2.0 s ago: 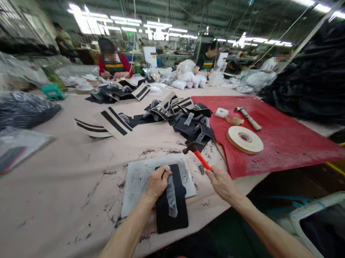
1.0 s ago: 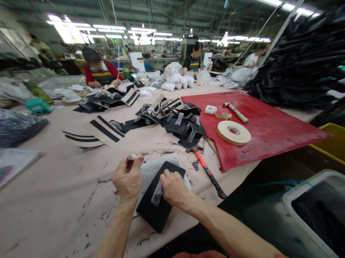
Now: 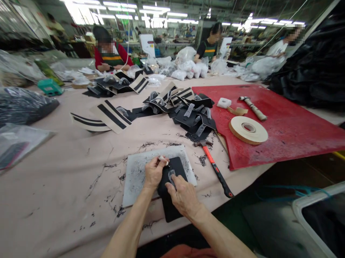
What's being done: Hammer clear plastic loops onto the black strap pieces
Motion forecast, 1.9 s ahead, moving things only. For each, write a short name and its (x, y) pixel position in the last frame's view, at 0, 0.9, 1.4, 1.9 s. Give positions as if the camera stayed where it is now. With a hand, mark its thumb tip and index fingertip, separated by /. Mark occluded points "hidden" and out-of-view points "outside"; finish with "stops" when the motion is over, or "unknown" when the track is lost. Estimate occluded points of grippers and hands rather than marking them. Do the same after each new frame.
orange-handled claw hammer: (215, 166) (211, 159) (205, 146) (189, 167)
small white-wrapped punch tool: (161, 159) (167, 160) (170, 161) (169, 164)
left hand: (166, 159)/(165, 158) (171, 163)/(172, 163) stops
right hand: (169, 183)/(170, 177) (210, 168)/(212, 165) (207, 162)/(209, 170) (200, 171)/(206, 177)

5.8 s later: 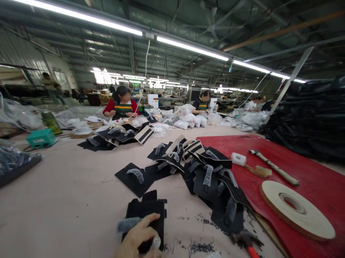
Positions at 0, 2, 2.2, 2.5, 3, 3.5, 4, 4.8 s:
orange-handled claw hammer: (251, 249) (173, 203) (208, 210) (259, 251) outside outside stops
small white-wrapped punch tool: (156, 244) hidden (99, 243) outside outside hidden outside outside
black panel with plastic loop: (143, 221) (120, 226) (118, 226) (122, 235) stops
left hand: (158, 253)/(157, 242) (121, 220)/(124, 216) (103, 231)/(106, 230) (81, 255)/outside outside outside unknown

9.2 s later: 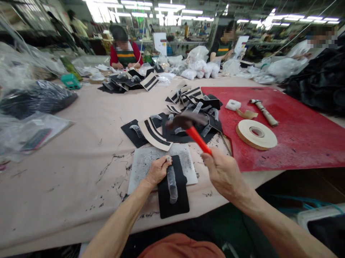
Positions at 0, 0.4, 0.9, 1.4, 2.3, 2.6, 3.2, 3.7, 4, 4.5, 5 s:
orange-handled claw hammer: (198, 140) (198, 155) (217, 170) (217, 170) (217, 170) (217, 170) (213, 162) (195, 158) (217, 142) (190, 168) (211, 159)
small white-wrapped punch tool: (168, 158) (168, 160) (168, 161) (135, 145) (165, 159) (168, 159) (171, 161) stops
black looped panel with striped beige back: (173, 186) (173, 187) (173, 190) (167, 166) (174, 190) stops
left hand: (169, 163)/(172, 162) (170, 163)/(173, 163) (171, 163)/(172, 162) (141, 144)/(140, 147) (168, 158)/(168, 157) (169, 159)/(170, 159) (173, 163)/(175, 162) (172, 164)/(175, 164) stops
right hand: (203, 160)/(205, 166) (205, 167)/(207, 172) (176, 179)/(170, 173) (180, 167)/(175, 162) (169, 188)/(173, 177) (170, 188)/(173, 176) (215, 171)/(216, 169) (203, 169)/(207, 175) (212, 164)/(212, 169) (200, 172)/(203, 178) (202, 172)/(202, 161)

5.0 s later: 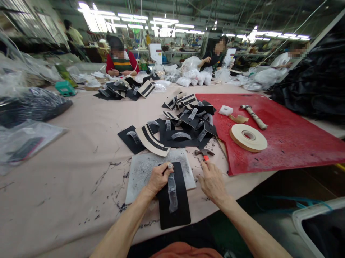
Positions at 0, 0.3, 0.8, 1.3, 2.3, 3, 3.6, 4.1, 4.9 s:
orange-handled claw hammer: (208, 162) (215, 174) (215, 174) (215, 174) (215, 174) (215, 174) (215, 174) (215, 174) (187, 165)
small white-wrapped punch tool: (170, 166) (165, 164) (148, 170) (146, 170) (141, 170) (164, 161) (166, 162) (167, 162) (169, 165)
curved black looped panel with striped back: (152, 141) (152, 141) (152, 141) (152, 141) (175, 189) (174, 192) (174, 190) (176, 191) (176, 194)
left hand: (171, 169)/(173, 169) (169, 162)/(167, 165) (151, 170)/(150, 176) unknown
right hand: (199, 175)/(199, 164) (174, 186)/(167, 180) unknown

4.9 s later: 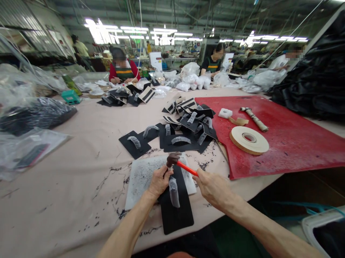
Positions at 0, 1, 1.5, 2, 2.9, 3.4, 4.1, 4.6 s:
orange-handled claw hammer: (187, 168) (204, 164) (216, 180) (216, 180) (216, 180) (216, 180) (211, 182) (201, 144)
small white-wrapped punch tool: (169, 168) (170, 168) (169, 169) (144, 165) (161, 166) (164, 167) (167, 167) (168, 166)
curved black looped panel with striped back: (176, 199) (175, 197) (171, 202) (170, 199) (170, 194) (172, 193) (171, 199) (170, 196)
left hand: (171, 170)/(173, 170) (171, 171)/(174, 170) (174, 171)/(173, 176) (151, 164)/(148, 166) (164, 165)/(164, 164) (166, 167)/(167, 168) (168, 170)/(171, 169) (169, 171)/(172, 169)
right hand: (196, 172)/(200, 178) (208, 173)/(210, 178) (176, 190)/(168, 188) unknown

